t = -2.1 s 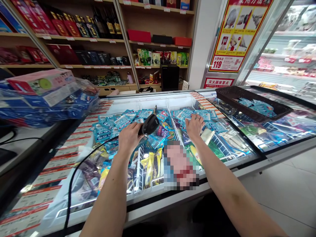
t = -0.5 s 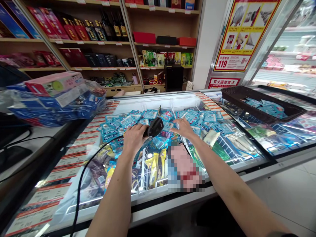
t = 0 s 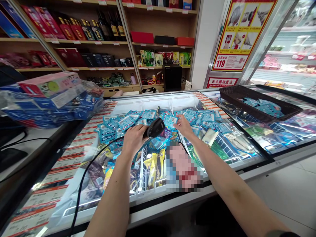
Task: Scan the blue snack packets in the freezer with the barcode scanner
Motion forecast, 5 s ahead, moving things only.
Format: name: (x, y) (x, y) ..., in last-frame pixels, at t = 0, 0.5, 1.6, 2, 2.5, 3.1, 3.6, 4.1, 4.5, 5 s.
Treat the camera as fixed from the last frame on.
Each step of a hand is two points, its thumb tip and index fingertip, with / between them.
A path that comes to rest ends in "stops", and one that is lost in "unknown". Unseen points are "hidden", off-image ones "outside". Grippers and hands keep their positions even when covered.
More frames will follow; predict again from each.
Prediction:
black corded barcode scanner: (155, 128) (157, 127) (153, 126) (149, 124) (143, 125) (128, 132) (128, 132) (131, 132) (145, 128) (159, 127)
blue snack packet: (170, 122) (171, 120) (186, 113) (190, 115) hidden hidden hidden hidden hidden hidden
blue snack packet: hidden hidden hidden hidden hidden (149, 137) (145, 138) (164, 131) (168, 123) (169, 120)
left hand: (148, 137)/(149, 128) (149, 137)/(151, 128) (146, 135)/(146, 127) (143, 134)/(142, 126) (138, 134)/(137, 126) (123, 142)/(121, 133) (123, 143)/(122, 134) (125, 143)/(124, 134) (137, 138)/(138, 129) (151, 136)/(153, 128)
right hand: (174, 125)/(175, 117) (177, 122)/(176, 116) (191, 117)/(192, 109) (190, 117)/(190, 112) (183, 121)/(182, 118) (155, 134)/(159, 133) (145, 145)/(147, 137) (170, 128)/(171, 128) (177, 123)/(178, 123) (175, 123)/(174, 121)

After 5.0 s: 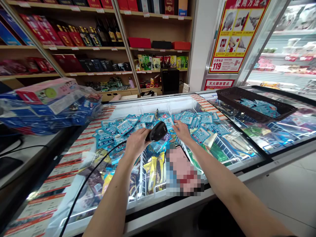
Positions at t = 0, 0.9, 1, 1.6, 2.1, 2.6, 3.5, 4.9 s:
black corded barcode scanner: (157, 131) (159, 130) (160, 130) (160, 130) (162, 132) (161, 132) (162, 131) (126, 135)
left hand: (150, 140)/(151, 132) (152, 139)/(152, 132) (153, 139)/(153, 132) (153, 139)/(153, 132) (155, 140)/(154, 134) (154, 140)/(154, 133) (155, 140)/(155, 132) (122, 145)/(120, 140)

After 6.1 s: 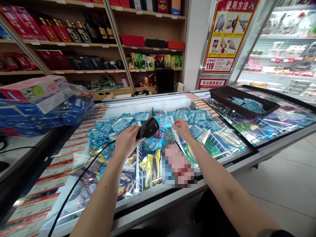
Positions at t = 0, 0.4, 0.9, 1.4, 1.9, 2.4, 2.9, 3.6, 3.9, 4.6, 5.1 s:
black corded barcode scanner: (149, 128) (161, 128) (161, 127) (160, 128) (148, 127) (148, 127) (145, 127) (145, 129) (143, 130) (137, 129) (147, 129)
blue snack packet: (166, 122) (169, 120) (170, 121) (170, 120) (176, 124) (177, 124) hidden hidden hidden hidden hidden
blue snack packet: hidden hidden hidden hidden hidden hidden hidden hidden hidden (144, 118) (162, 115)
left hand: (143, 137)/(143, 129) (154, 136)/(155, 129) (154, 136)/(154, 128) (153, 136)/(153, 129) (143, 136)/(142, 130) (142, 136)/(141, 129) (138, 136)/(138, 129) (138, 138)/(138, 131) (137, 138)/(136, 131) (131, 138)/(130, 130) (140, 137)/(140, 130)
right hand: (173, 124)/(175, 123) (174, 123)/(176, 123) (173, 124)/(175, 124) (174, 124)/(176, 121) (179, 122)/(180, 123) (174, 125)/(178, 120) (178, 129)/(184, 125) (176, 127)/(183, 124) (175, 123)/(182, 120) (145, 117)/(148, 121) (167, 117)/(167, 115)

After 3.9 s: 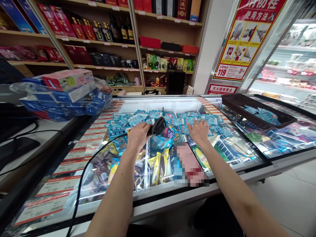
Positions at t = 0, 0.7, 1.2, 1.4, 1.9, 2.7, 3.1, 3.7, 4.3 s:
black corded barcode scanner: (158, 126) (153, 125) (162, 126) (166, 127) (176, 124) (176, 125) (173, 125) (162, 125) (156, 127)
blue snack packet: hidden (158, 115) (176, 115) (181, 119) (183, 119) (182, 119) (187, 117) (188, 118) hidden
left hand: (152, 134)/(152, 127) (147, 132)/(146, 125) (155, 133)/(155, 126) (160, 134)/(160, 127) (169, 132)/(169, 125) (169, 132)/(170, 126) (167, 132)/(167, 125) (156, 132)/(156, 126) (150, 134)/(150, 127)
right hand: (189, 124)/(195, 122) (159, 115)/(162, 119) (181, 116)/(181, 115) (188, 120)/(187, 119) (188, 121)/(187, 119) (188, 120)/(187, 119) (194, 118)/(193, 116) (185, 123)/(185, 118) (179, 123)/(178, 120)

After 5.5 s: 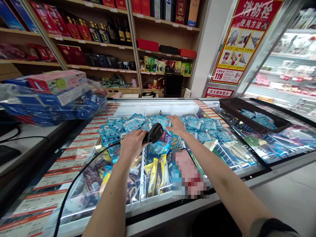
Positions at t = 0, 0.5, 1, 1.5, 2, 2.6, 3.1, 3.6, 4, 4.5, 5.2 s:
black corded barcode scanner: (155, 133) (164, 134) (167, 135) (167, 135) (164, 135) (162, 134) (160, 134) (157, 134) (160, 135) (165, 136) (167, 136)
blue snack packet: (164, 122) (174, 125) (174, 125) (174, 126) (189, 121) (185, 123) hidden hidden hidden hidden hidden
blue snack packet: hidden hidden hidden hidden hidden hidden (160, 120) (158, 120) (170, 121) (179, 124) (179, 124)
left hand: (147, 141)/(148, 134) (156, 143)/(157, 135) (159, 143)/(161, 136) (159, 143)/(160, 135) (157, 143)/(158, 135) (154, 143)/(155, 135) (152, 143)/(154, 135) (150, 143)/(151, 135) (153, 143)/(154, 136) (157, 143)/(158, 136) (159, 144)/(160, 136)
right hand: (167, 127)/(167, 117) (179, 126)/(178, 126) (179, 127)/(179, 128) (180, 127)/(179, 124) (194, 124)/(195, 116) (179, 131)/(179, 126) (175, 128)/(173, 124) (164, 123)/(159, 121) (178, 120)/(175, 119) (185, 125)/(188, 116) (186, 125)/(187, 117)

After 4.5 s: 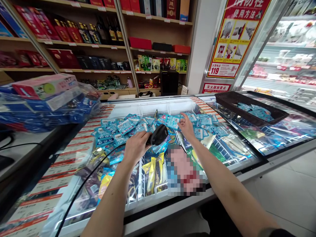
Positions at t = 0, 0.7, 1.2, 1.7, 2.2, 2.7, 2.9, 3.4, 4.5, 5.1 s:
black corded barcode scanner: (159, 135) (161, 135) (159, 135) (152, 132) (145, 128) (140, 133) (140, 134) (144, 135) (155, 134) (156, 134)
blue snack packet: (172, 122) (173, 122) (174, 121) (189, 120) (187, 119) hidden hidden hidden hidden hidden
blue snack packet: hidden hidden hidden hidden hidden (156, 131) (156, 131) (166, 129) (167, 124) (167, 124)
left hand: (151, 143)/(152, 135) (152, 143)/(154, 136) (152, 143)/(153, 135) (145, 141)/(145, 134) (140, 138)/(138, 131) (133, 144)/(132, 137) (133, 144)/(133, 137) (137, 144)/(137, 136) (148, 143)/(148, 137) (148, 144)/(149, 136)
right hand: (179, 123)/(182, 113) (180, 123)/(181, 115) (180, 122)/(180, 115) (188, 120)/(189, 116) (179, 124)/(178, 121) (159, 137)/(155, 130) (157, 138)/(153, 133) (165, 134)/(164, 126) (172, 126)/(173, 126) (173, 126)/(174, 126)

